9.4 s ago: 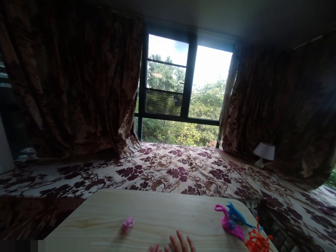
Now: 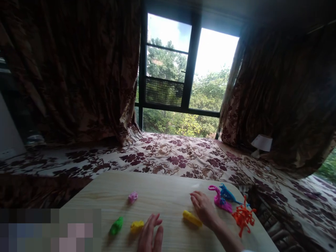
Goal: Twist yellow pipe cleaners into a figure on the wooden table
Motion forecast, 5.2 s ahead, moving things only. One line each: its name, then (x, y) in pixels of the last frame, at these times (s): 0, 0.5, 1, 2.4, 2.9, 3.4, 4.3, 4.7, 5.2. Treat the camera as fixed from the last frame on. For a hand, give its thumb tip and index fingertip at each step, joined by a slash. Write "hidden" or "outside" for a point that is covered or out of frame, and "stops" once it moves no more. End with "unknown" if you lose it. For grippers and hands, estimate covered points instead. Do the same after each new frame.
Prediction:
long yellow clay-like roll: (192, 219) (183, 196) (183, 198) (183, 203) (188, 203) (183, 209) stops
left hand: (159, 230)/(158, 216) (179, 199)/(181, 188) (177, 199)/(180, 195) (183, 207)/(185, 206) (182, 208)/(185, 200) (183, 215)/(185, 214) (181, 217)/(179, 221) (180, 217)/(183, 215) (181, 217)/(181, 218)
right hand: (193, 199)/(190, 196) (190, 195)/(185, 194) (186, 201)/(184, 194) (189, 206)/(187, 200) (189, 206)/(188, 200) (185, 214)/(183, 214) (186, 217)/(185, 221) (186, 217)/(183, 214) (186, 218)/(186, 221)

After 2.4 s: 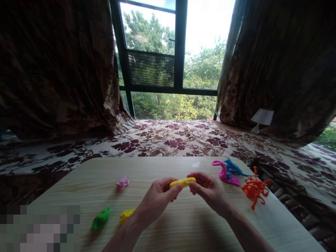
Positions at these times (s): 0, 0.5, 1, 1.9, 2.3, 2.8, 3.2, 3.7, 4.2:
long yellow clay-like roll: (183, 183) (188, 182) (183, 189) (182, 191) (183, 192) (183, 191) (183, 193) (182, 191) (182, 196)
left hand: (182, 187)/(185, 186) (181, 188)/(185, 178) (183, 196)/(186, 194) (181, 198)/(180, 203) (180, 199)/(183, 196) (182, 199)/(181, 199) (181, 198)/(180, 204) (180, 199)/(182, 197) (180, 201)/(179, 203)
right hand: (190, 186)/(188, 178) (189, 185)/(188, 178) (186, 194)/(184, 195) (188, 198)/(187, 202) (188, 198)/(183, 195) (188, 199)/(188, 202) (188, 199)/(188, 203) (188, 198)/(187, 201) (188, 202)/(188, 206)

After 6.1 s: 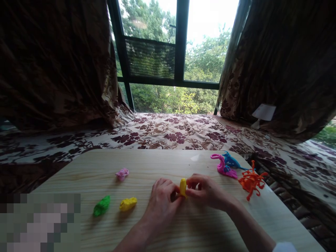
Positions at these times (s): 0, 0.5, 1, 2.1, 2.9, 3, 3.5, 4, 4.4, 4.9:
long yellow clay-like roll: (183, 187) (183, 189) (183, 188) (184, 189) (185, 193) (182, 197) (184, 200) (180, 196) (185, 202) (181, 194)
left hand: (182, 196)/(180, 198) (183, 194)/(182, 199) (181, 194)/(180, 196) (182, 195)/(183, 191) (178, 188)/(182, 180) (178, 184)/(183, 178) (179, 186)/(186, 186) (178, 182)/(183, 178) (182, 187)/(185, 187) (178, 181)/(181, 176)
right hand: (187, 191)/(186, 192) (188, 195)/(189, 198) (191, 194)/(187, 196) (191, 195)/(187, 198) (189, 180)/(185, 183) (187, 182)/(184, 185) (183, 184)/(182, 189) (185, 182)/(184, 183) (183, 186)/(182, 190) (185, 182)/(179, 179)

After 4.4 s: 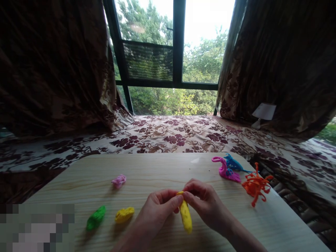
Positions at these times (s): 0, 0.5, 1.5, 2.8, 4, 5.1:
long yellow clay-like roll: (185, 213) (181, 204) (183, 204) (184, 208) (187, 206) (185, 210)
left hand: (182, 196)/(186, 195) (177, 189)/(181, 183) (178, 191)/(182, 186) (182, 192)/(183, 189) (183, 194)/(182, 197) (182, 193)/(183, 196)
right hand: (184, 194)/(183, 199) (186, 190)/(179, 187) (187, 187)/(181, 191) (184, 190)/(183, 196) (186, 190)/(184, 197) (185, 192)/(182, 195)

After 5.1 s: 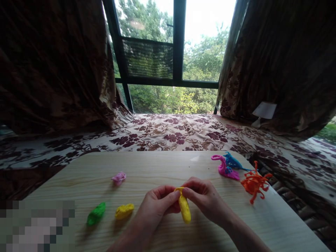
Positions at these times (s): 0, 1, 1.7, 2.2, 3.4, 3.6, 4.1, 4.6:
long yellow clay-like roll: (184, 206) (184, 208) (183, 199) (181, 198) (183, 202) (181, 201) (187, 204) (184, 194)
left hand: (181, 191)/(182, 193) (180, 192)/(180, 200) (180, 191)/(183, 188) (177, 189)/(179, 187) (180, 189)/(182, 188) (178, 188)/(182, 184) (183, 194)/(187, 192) (177, 190)/(183, 185)
right hand: (184, 189)/(181, 192) (182, 193)/(180, 199) (185, 187)/(183, 195) (186, 187)/(180, 190) (188, 183)/(183, 189) (186, 187)/(183, 191) (185, 189)/(183, 196) (188, 183)/(182, 184)

